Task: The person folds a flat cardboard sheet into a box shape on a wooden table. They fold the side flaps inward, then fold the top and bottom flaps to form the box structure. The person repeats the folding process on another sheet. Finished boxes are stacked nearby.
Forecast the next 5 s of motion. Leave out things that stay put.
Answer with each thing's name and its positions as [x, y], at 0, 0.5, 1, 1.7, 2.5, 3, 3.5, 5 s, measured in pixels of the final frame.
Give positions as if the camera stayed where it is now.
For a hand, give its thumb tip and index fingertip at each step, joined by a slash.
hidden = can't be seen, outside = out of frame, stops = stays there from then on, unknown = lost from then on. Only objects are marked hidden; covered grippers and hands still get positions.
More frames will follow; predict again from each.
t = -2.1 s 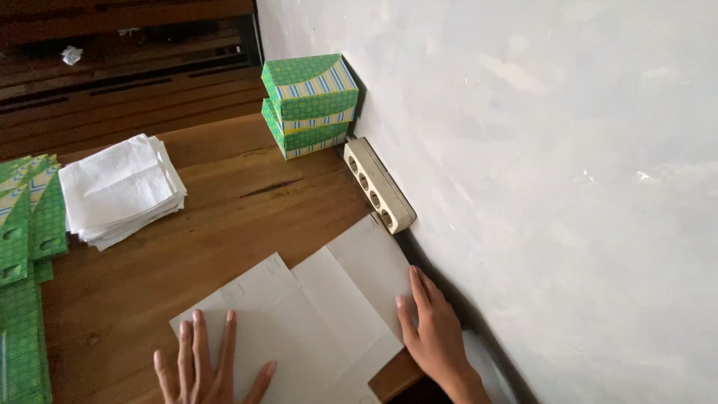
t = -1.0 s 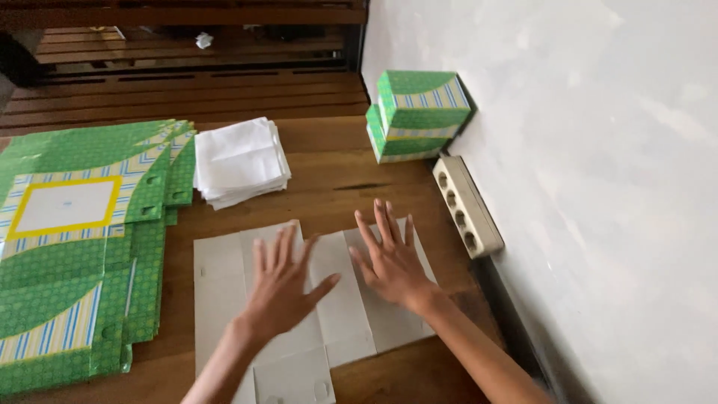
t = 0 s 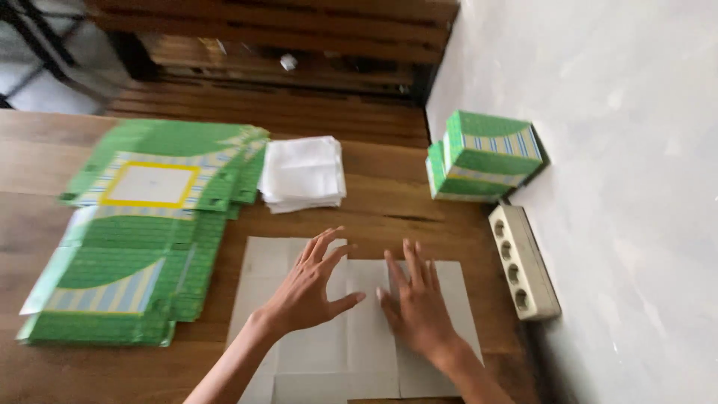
green patterned cardboard box blank with grey inside: [344, 320] [347, 323] [349, 317] [347, 313] [347, 311] [353, 308] [351, 314] [364, 319]
left hand: [363, 296]/[354, 250] [337, 353]/[327, 247] [336, 345]/[330, 247] [309, 285]/[304, 266] [345, 288]/[330, 245] [313, 263]/[281, 230] [311, 265]/[278, 226] [424, 377]/[432, 314]
right hand: [377, 291]/[387, 254] [368, 304]/[375, 264] [429, 282]/[442, 251] [440, 278]/[443, 274] [414, 271]/[426, 242] [396, 299]/[412, 267] [435, 358]/[447, 322] [477, 369]/[495, 332]

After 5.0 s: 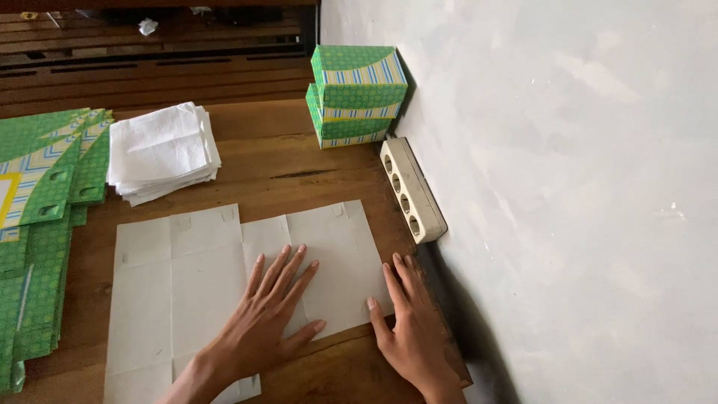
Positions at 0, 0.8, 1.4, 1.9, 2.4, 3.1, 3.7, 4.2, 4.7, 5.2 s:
green patterned cardboard box blank with grey inside: [248, 287] [246, 297] [245, 299] [248, 303] [248, 306] [247, 310] [240, 311] [239, 310] [241, 306] [241, 304]
left hand: [325, 324]/[319, 262] [363, 316]/[348, 258] [342, 237]/[330, 214] [349, 231]/[346, 233] [362, 323]/[348, 257] [358, 321]/[355, 259] [352, 322]/[347, 258] [354, 325]/[342, 250] [349, 310]/[334, 264] [350, 310]/[334, 257]
right hand: [371, 301]/[385, 262] [376, 305]/[384, 273] [375, 306]/[382, 274] [381, 303]/[385, 285] [378, 305]/[381, 289] [369, 316]/[355, 291] [364, 353]/[354, 312] [371, 342]/[360, 319] [361, 310]/[370, 303] [341, 232]/[352, 227]

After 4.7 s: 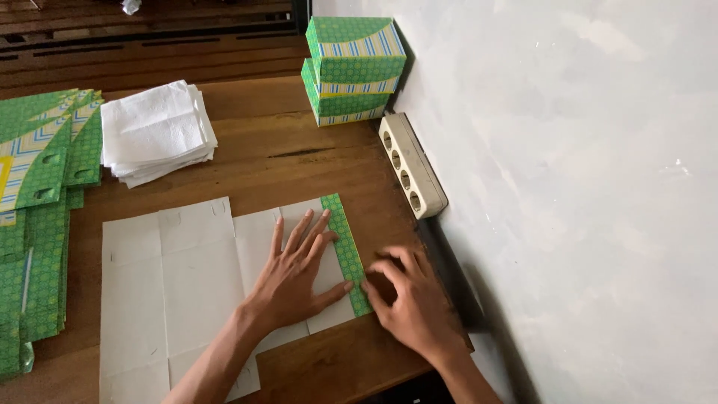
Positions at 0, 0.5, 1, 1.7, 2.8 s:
right hand: [364, 283]/[372, 276] [341, 209]/[352, 203] [348, 238]/[351, 212] [359, 281]/[371, 244] [353, 251]/[361, 217]

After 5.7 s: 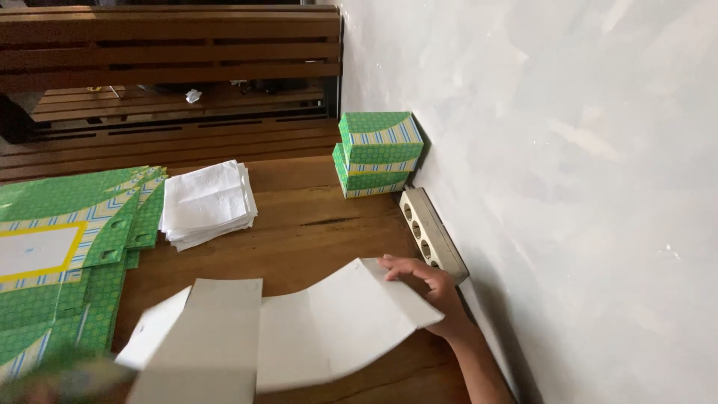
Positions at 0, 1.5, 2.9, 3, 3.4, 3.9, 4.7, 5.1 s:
green patterned cardboard box blank with grey inside: [260, 342] [295, 319] [295, 328] [295, 327] [299, 330] [309, 332] stops
right hand: [387, 298]/[388, 280] [398, 295]/[399, 273] [409, 333]/[414, 301] [409, 333]/[409, 307] [407, 331]/[403, 310] [416, 328]/[400, 317] [411, 335]/[411, 334] [404, 327]/[415, 330]

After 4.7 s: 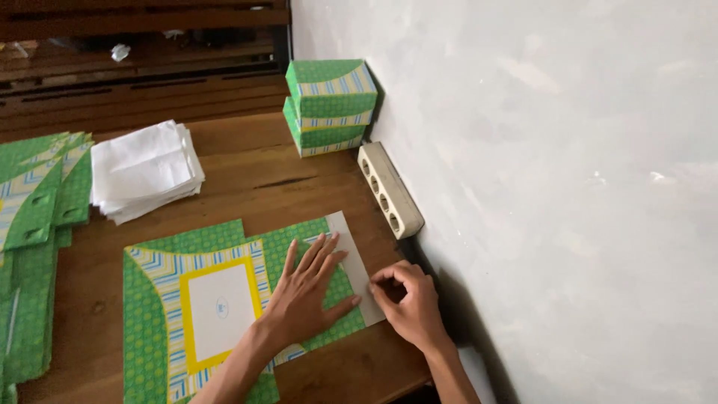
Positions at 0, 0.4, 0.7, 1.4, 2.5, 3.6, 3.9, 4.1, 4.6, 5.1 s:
green patterned cardboard box blank with grey inside: [267, 296] [264, 294] [266, 295] [265, 297] [265, 297] [265, 297] [267, 297] [270, 293] [276, 302] [270, 328]
left hand: [359, 299]/[347, 254] [361, 298]/[345, 256] [360, 296]/[346, 254] [360, 297]/[346, 256] [361, 298]/[348, 254] [360, 298]/[345, 257] [359, 292]/[337, 239] [329, 263]/[310, 224] [265, 383]/[247, 323] outside/[176, 383]
right hand: [371, 285]/[371, 284] [364, 279]/[375, 281] [355, 250]/[368, 253] [357, 263]/[371, 271] [363, 268]/[361, 265] [369, 284]/[375, 280] [356, 249]/[350, 236] [359, 271]/[337, 257] [377, 258]/[369, 253] [373, 300]/[375, 281]

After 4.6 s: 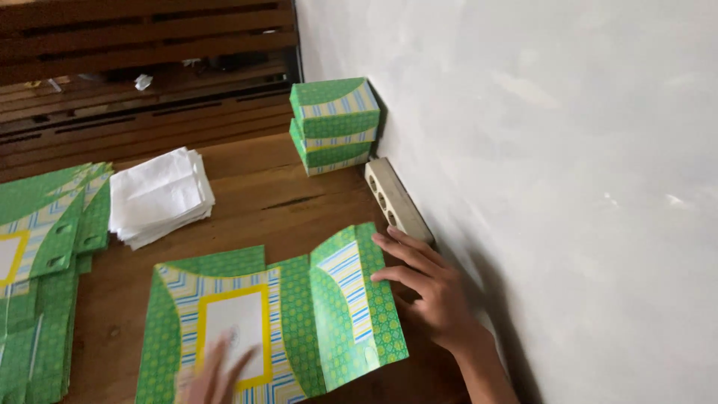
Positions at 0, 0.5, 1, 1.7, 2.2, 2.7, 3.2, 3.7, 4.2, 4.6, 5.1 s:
green patterned cardboard box blank with grey inside: [283, 328] [276, 355] [222, 224] [282, 264] [279, 268] stops
left hand: outside/[257, 347] outside [222, 138]/[213, 133] [364, 301]/[331, 257] [349, 346]/[316, 277] [343, 339]/[311, 270] [341, 371]/[310, 270] stops
right hand: [383, 284]/[374, 279] [378, 329]/[381, 309] [330, 347]/[339, 355] [329, 364]/[337, 342] [368, 373]/[367, 359] [353, 366]/[351, 355] [351, 368]/[356, 340] [345, 344]/[362, 324] [352, 376]/[351, 328] [351, 364]/[354, 327] [345, 350]/[354, 325]

